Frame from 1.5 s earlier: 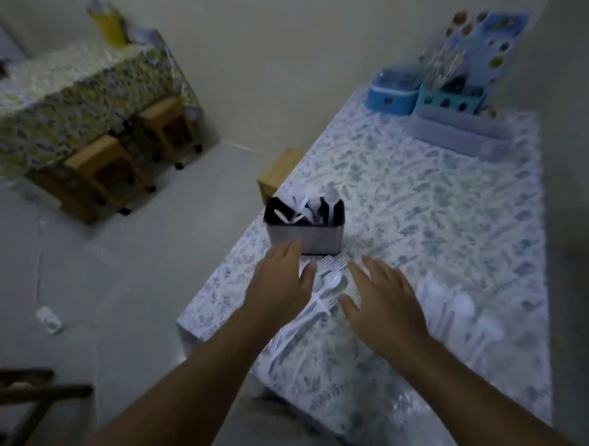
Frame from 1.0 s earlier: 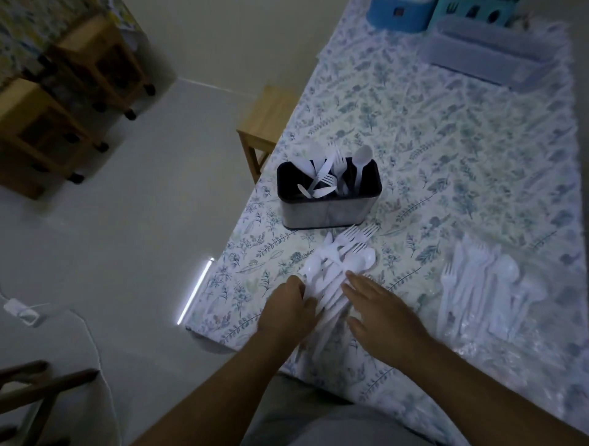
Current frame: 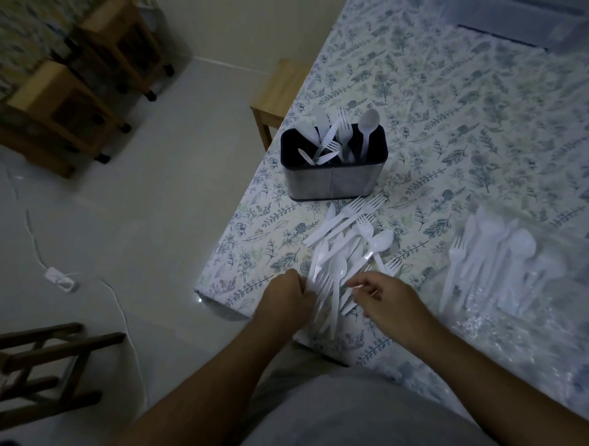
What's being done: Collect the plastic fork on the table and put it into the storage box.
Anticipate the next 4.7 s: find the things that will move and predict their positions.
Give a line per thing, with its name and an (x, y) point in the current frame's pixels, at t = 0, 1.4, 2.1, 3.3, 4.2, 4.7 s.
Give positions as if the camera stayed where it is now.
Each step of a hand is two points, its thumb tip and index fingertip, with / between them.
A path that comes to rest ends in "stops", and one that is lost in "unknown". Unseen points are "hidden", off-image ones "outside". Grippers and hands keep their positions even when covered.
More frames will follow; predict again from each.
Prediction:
bunch of white plastic knives: (329, 267) (363, 280) (377, 273) (419, 232) (394, 273) (407, 274)
left hand: (310, 288)/(303, 291) (321, 284)/(310, 288) (345, 283)/(331, 282) (352, 260)/(372, 270) (322, 280)/(314, 280) (378, 294)/(373, 296)
right hand: (355, 290)/(344, 286) (349, 275)/(344, 275) (376, 276)/(362, 281) (387, 244)/(380, 251) (382, 273)/(375, 287) (381, 267)/(381, 282)

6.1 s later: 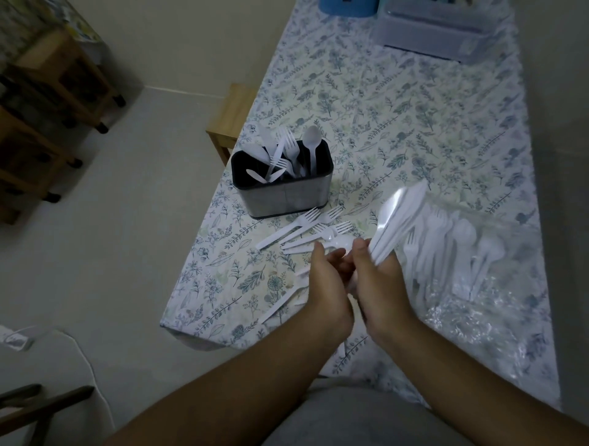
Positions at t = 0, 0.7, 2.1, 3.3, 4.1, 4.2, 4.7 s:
bunch of white plastic knives: (390, 228) (389, 286) (268, 129) (280, 137) (269, 150) (268, 152) (272, 157)
bunch of white plastic forks: (306, 230) (306, 230) (306, 230) (306, 230) (306, 230) (306, 230) (287, 231)
left hand: (328, 242)/(358, 249) (324, 280)/(315, 248) (249, 138)/(260, 132) (246, 142)/(246, 122) (242, 144)/(243, 123) (242, 145)/(244, 124) (254, 240)/(254, 232)
right hand: (357, 241)/(352, 250) (387, 289)/(373, 293) (262, 137)/(255, 127) (273, 105)/(274, 87) (255, 141)/(274, 155) (253, 150)/(269, 153) (312, 267)/(308, 272)

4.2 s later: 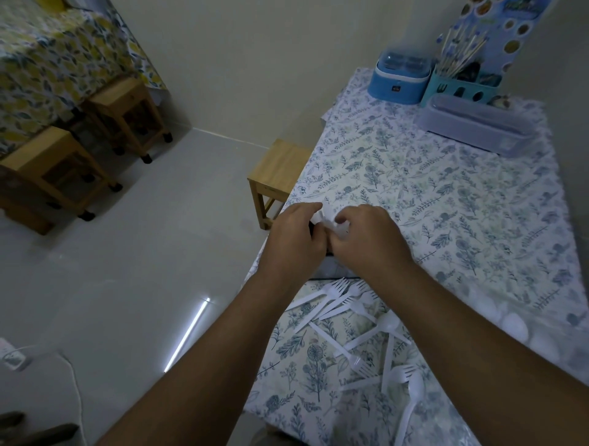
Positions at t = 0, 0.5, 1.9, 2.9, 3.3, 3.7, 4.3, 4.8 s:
bunch of white plastic forks: (333, 302) (332, 297) (371, 341) (391, 361) (389, 345) (393, 367) (394, 361) (402, 348)
left hand: (316, 220)/(318, 200) (302, 304)/(301, 295) (355, 364)/(368, 359) (326, 302)/(330, 307) (379, 353)/(390, 354) (362, 331)/(363, 326) (330, 328)/(327, 313) (390, 370)/(394, 359)
right hand: (324, 225)/(337, 228) (362, 346)/(359, 351) (373, 352)/(364, 349) (388, 358)/(386, 375) (394, 352)/(384, 357) (395, 365)/(390, 376) (397, 355)/(393, 365) (402, 351)/(396, 363)

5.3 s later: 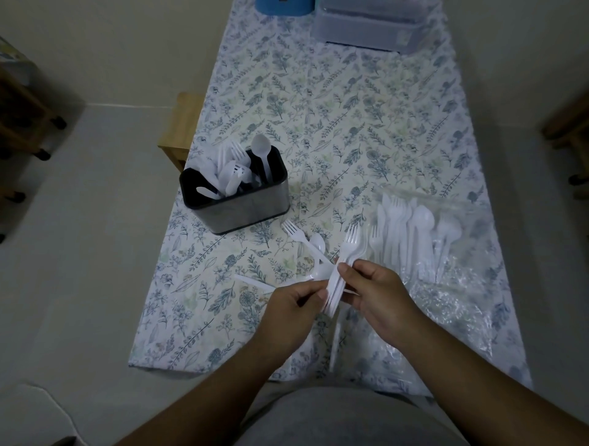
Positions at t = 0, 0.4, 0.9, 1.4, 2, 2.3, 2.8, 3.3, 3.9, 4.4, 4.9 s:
bunch of white plastic forks: (341, 267) (345, 259) (339, 259) (340, 275) (349, 267) (329, 272) (335, 295) (356, 283) (357, 304) (349, 306) (342, 302)
left hand: (323, 290)/(336, 278) (321, 288)/(335, 275) (317, 283)/(328, 268) (310, 260)/(312, 271) (323, 238)/(321, 247) (314, 279)/(324, 277) (265, 298)/(264, 286) (344, 294)/(341, 269) (347, 301)/(349, 281) (336, 296)/(334, 297) (326, 292)/(333, 293)
right hand: (340, 267)/(334, 279) (343, 261)/(331, 267) (336, 260)/(329, 272) (329, 278)/(327, 277) (332, 265)/(342, 272) (316, 281)/(322, 291) (325, 290)/(325, 289) (346, 281)/(343, 281) (348, 306)/(343, 307) (339, 306)/(348, 318) (332, 304)/(341, 314)

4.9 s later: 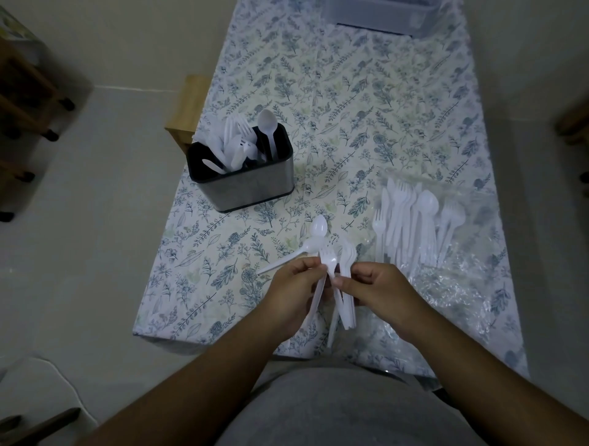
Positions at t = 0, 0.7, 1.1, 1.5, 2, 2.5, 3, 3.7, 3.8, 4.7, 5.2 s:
bunch of white plastic forks: (342, 279) (340, 273) (339, 273) (333, 270) (341, 268) (334, 272) (349, 274) (374, 283) (366, 283) (336, 280) (302, 234)
left hand: (327, 270)/(334, 270) (314, 254)/(310, 250) (317, 262)/(318, 260) (322, 268)/(315, 259) (320, 267)/(314, 257) (323, 267)/(322, 262) (332, 273)/(340, 258) (304, 294)/(301, 286) (301, 296)/(297, 287) (315, 276)/(319, 264) (301, 231)/(301, 220)
right hand: (332, 280)/(341, 290) (332, 275)/(328, 273) (328, 277)/(346, 295) (326, 281)/(354, 297) (327, 270)/(352, 290) (325, 275)/(346, 293) (334, 277)/(343, 289) (358, 281)/(365, 291) (352, 283)/(363, 293) (324, 285)/(335, 293) (304, 242)/(292, 234)

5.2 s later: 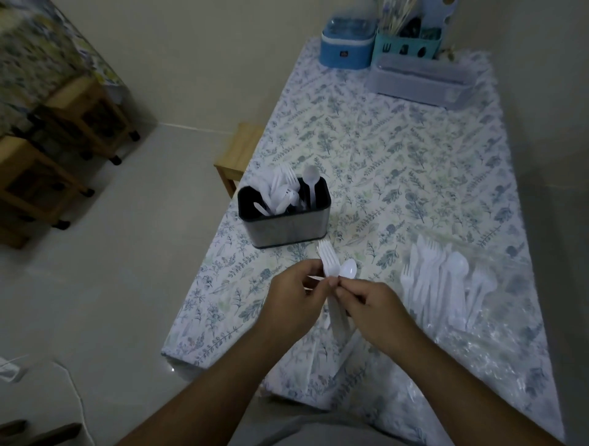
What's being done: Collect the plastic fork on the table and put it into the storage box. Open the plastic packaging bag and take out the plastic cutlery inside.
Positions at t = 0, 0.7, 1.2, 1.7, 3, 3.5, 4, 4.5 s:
bunch of white plastic forks: (333, 280) (296, 180) (295, 190) stops
bunch of white plastic spoons: (348, 270) (348, 270) (336, 292) (390, 308) (368, 300) (331, 198) (315, 186) (316, 188)
left hand: (333, 277)/(334, 267) (293, 188)/(295, 168) (312, 301)/(309, 295) (341, 293)/(338, 292) (363, 302)/(365, 284) (326, 190)/(334, 207) (310, 175)/(305, 164) (417, 375)/(424, 354)
right hand: (335, 288)/(325, 279) (301, 191)/(296, 184) (358, 283)/(351, 275) (387, 299)/(379, 291) (373, 296)/(367, 277) (336, 203)/(337, 180) (331, 190)/(337, 173) (452, 367)/(440, 357)

